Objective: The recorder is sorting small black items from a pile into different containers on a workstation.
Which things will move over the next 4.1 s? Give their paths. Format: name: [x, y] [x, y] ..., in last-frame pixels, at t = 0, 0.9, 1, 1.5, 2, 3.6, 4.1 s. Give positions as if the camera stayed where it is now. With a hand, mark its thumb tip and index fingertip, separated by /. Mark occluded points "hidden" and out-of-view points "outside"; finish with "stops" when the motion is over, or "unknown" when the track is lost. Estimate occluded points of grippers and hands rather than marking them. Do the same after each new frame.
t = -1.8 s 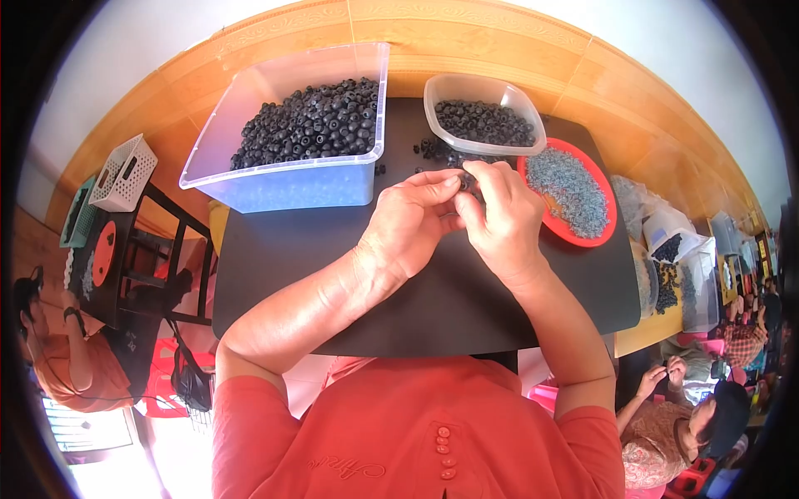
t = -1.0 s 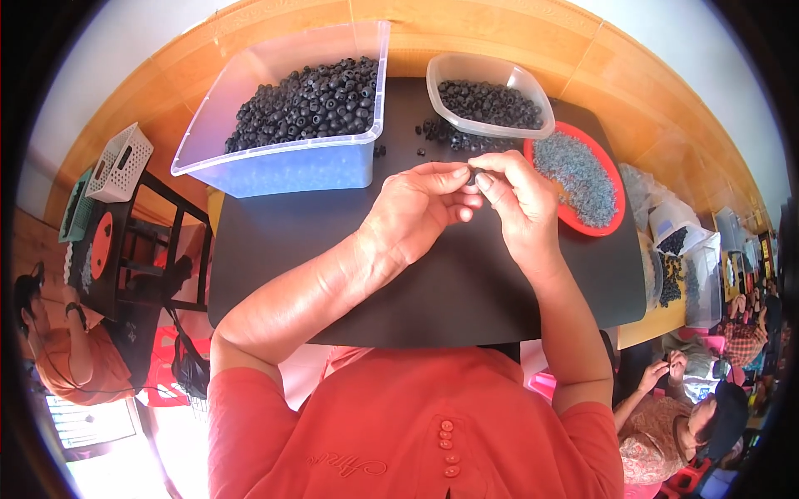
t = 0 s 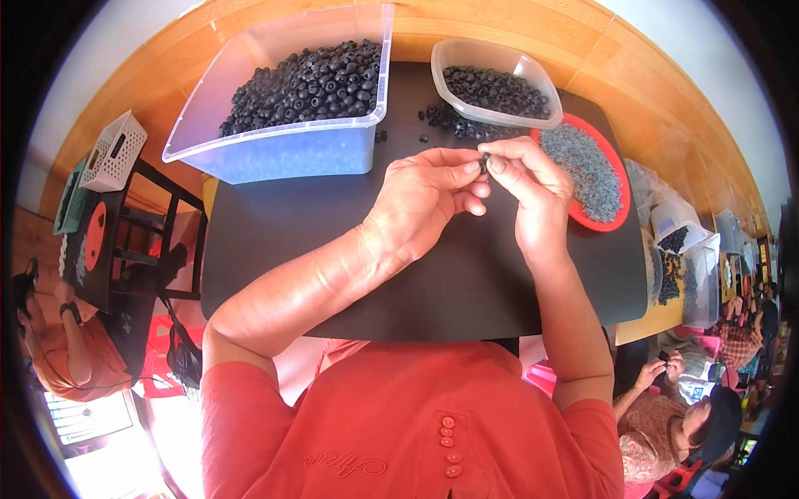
small black plastic cap: [482, 166] [478, 173] [477, 174] [481, 181] [348, 14] hidden hidden
small black plastic ring: [486, 158] [480, 172] [479, 173] [484, 180] [348, 14] hidden hidden
left hand: [472, 163]/[477, 160] [465, 168]/[475, 165] [464, 168]/[474, 166] [449, 172]/[468, 187] [461, 267]/[461, 271] [454, 260]/[458, 261] [453, 253]/[457, 252]
right hand: [495, 162]/[488, 152] [472, 182]/[481, 162] [474, 181]/[481, 161] [472, 184]/[486, 178] [414, 36]/[417, 15] [477, 161]/[485, 155] [472, 161]/[473, 150]

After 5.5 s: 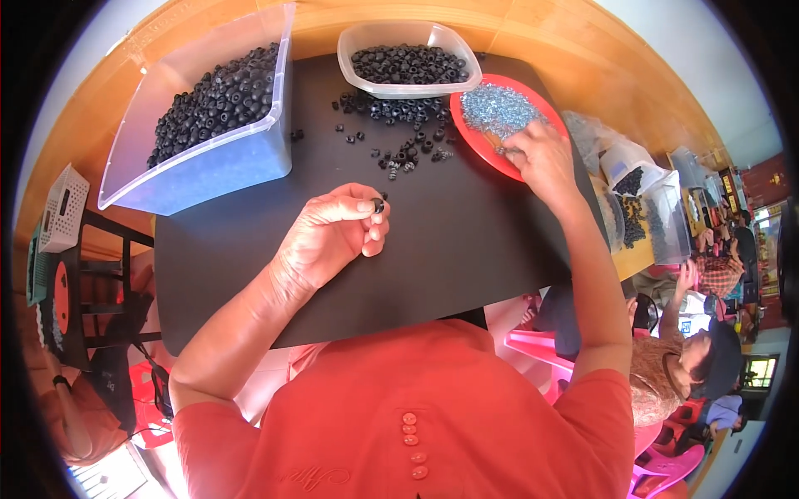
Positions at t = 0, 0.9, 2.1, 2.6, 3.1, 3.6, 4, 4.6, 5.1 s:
small black plastic cap: [378, 206] [387, 215] [391, 214] [392, 214] [389, 212] [393, 210] [391, 205] [393, 206] [419, 248]
left hand: [368, 201]/[373, 205] [378, 213]/[391, 207] [381, 210]/[395, 208] [381, 211]/[394, 209] [378, 208]/[394, 207] [384, 208]/[398, 205] [380, 204]/[392, 201] [383, 204]/[394, 201] [416, 247]/[422, 244]
right hand: [516, 153]/[514, 146] [506, 140]/[500, 133] [488, 138]/[485, 137] [500, 140]/[495, 137] [495, 145]/[495, 141] [497, 158]/[497, 151] [413, 196]/[404, 187] [409, 205]/[405, 194] [389, 146]/[387, 140]

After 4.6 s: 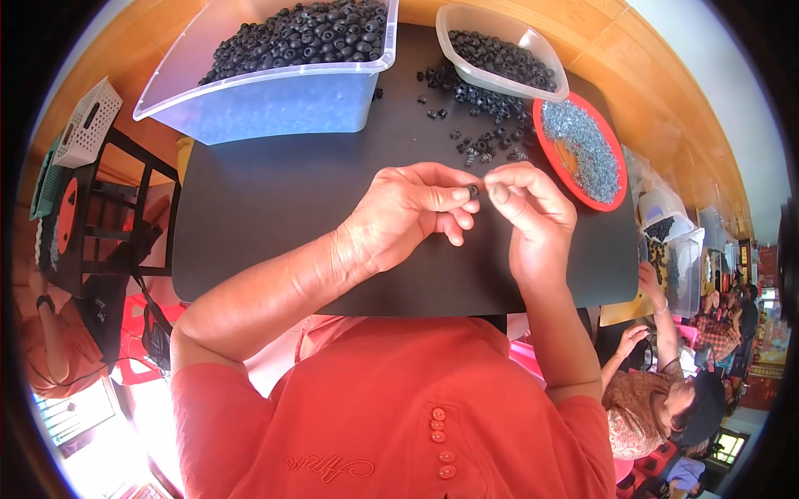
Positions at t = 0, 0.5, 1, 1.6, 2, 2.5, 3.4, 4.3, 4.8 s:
small black plastic cap: [472, 192] [485, 241] [465, 176] [458, 173] [461, 168] [458, 165] [454, 167] [452, 165] [471, 171]
small black plastic ring: hidden hidden [474, 132] [470, 145] [466, 155] [461, 157] [456, 162] [453, 165] [471, 171]
left hand: [465, 188]/[473, 188] [486, 240]/[487, 238] [458, 175]/[466, 175] [449, 167]/[455, 165] [449, 165]/[458, 160] [443, 164]/[452, 158] [446, 165]/[450, 163] [432, 154]/[448, 159] [432, 159]/[458, 173]
right hand: [492, 196]/[491, 184] [468, 132]/[468, 125] [476, 134]/[470, 129] [461, 153]/[448, 146] [477, 158]/[467, 145] [469, 161]/[460, 147] [465, 163]/[456, 151] [453, 171]/[461, 147] [464, 171]/[476, 154]

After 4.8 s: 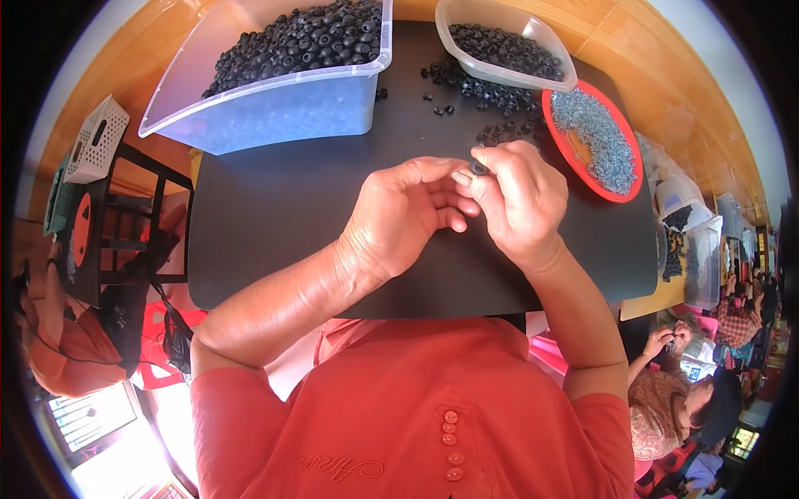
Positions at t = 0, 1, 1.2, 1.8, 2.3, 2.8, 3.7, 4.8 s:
small black plastic cap: hidden hidden hidden hidden hidden [460, 149] [461, 152] [479, 139]
left hand: [439, 158]/[467, 171] [302, 19]/[291, 6] [423, 156]/[429, 150] [432, 159]/[435, 153] [435, 157]/[439, 152] [443, 141]/[448, 147] [444, 148]/[449, 155] [446, 156]/[454, 156]
right hand: [472, 168]/[483, 151] [538, 117]/[541, 107] [519, 135]/[519, 125] [502, 146]/[493, 133] [499, 147]/[492, 134] [477, 156]/[468, 138] [469, 161]/[460, 141] [482, 149]/[477, 127]

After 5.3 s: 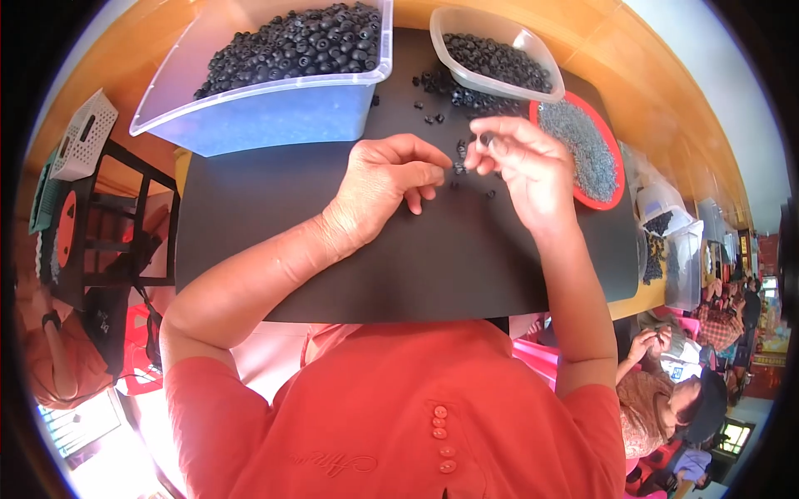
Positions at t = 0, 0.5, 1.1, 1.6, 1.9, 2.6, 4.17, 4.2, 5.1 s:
small black plastic cap: [486, 138] [469, 163] [476, 181] [457, 187] [464, 185] [464, 170] [463, 170] [463, 171] [467, 177]
left hand: [437, 169]/[444, 167] [451, 157]/[469, 176] [465, 177]/[466, 188] [452, 190]/[441, 185] [461, 182]/[459, 175] [453, 166]/[457, 173] [452, 165]/[463, 168] [452, 165]/[463, 168] [458, 172]/[465, 175]
right hand: [495, 141]/[478, 126] [474, 178]/[467, 150] [565, 170]/[566, 161] [560, 162]/[555, 158] [557, 153]/[554, 147] [472, 171]/[473, 167] [485, 177]/[482, 165] [484, 178]/[481, 167] [501, 206]/[501, 196]

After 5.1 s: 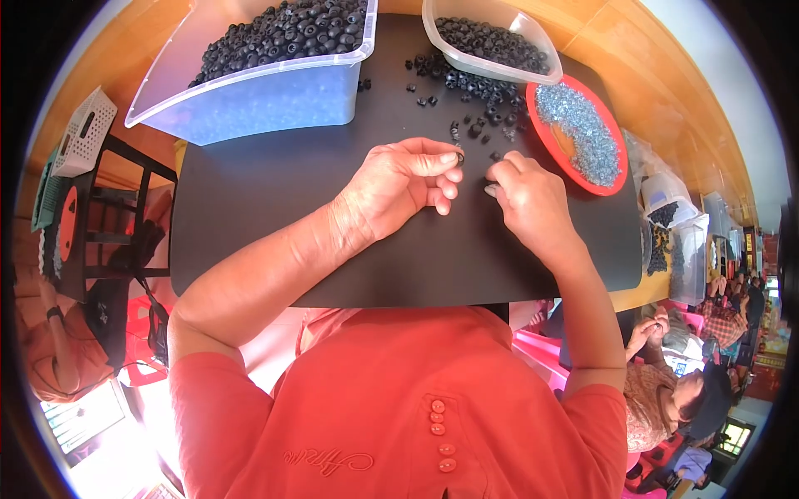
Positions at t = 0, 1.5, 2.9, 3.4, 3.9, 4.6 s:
small black plastic cap: [459, 158] [459, 158] [437, 164] [428, 160] [431, 162] [434, 170]
small black plastic ring: [489, 185] [461, 153] [440, 158] [434, 153] [434, 160] [435, 169]
left hand: [450, 153]/[458, 157] [447, 153]/[458, 157] [425, 164]/[434, 160] [415, 160]/[425, 155] [414, 162]/[426, 158] [411, 159]/[426, 163]
right hand: [498, 189]/[497, 179] [471, 157]/[468, 143] [453, 156]/[454, 151] [446, 156]/[442, 141] [443, 173]/[438, 151] [427, 174]/[434, 153]

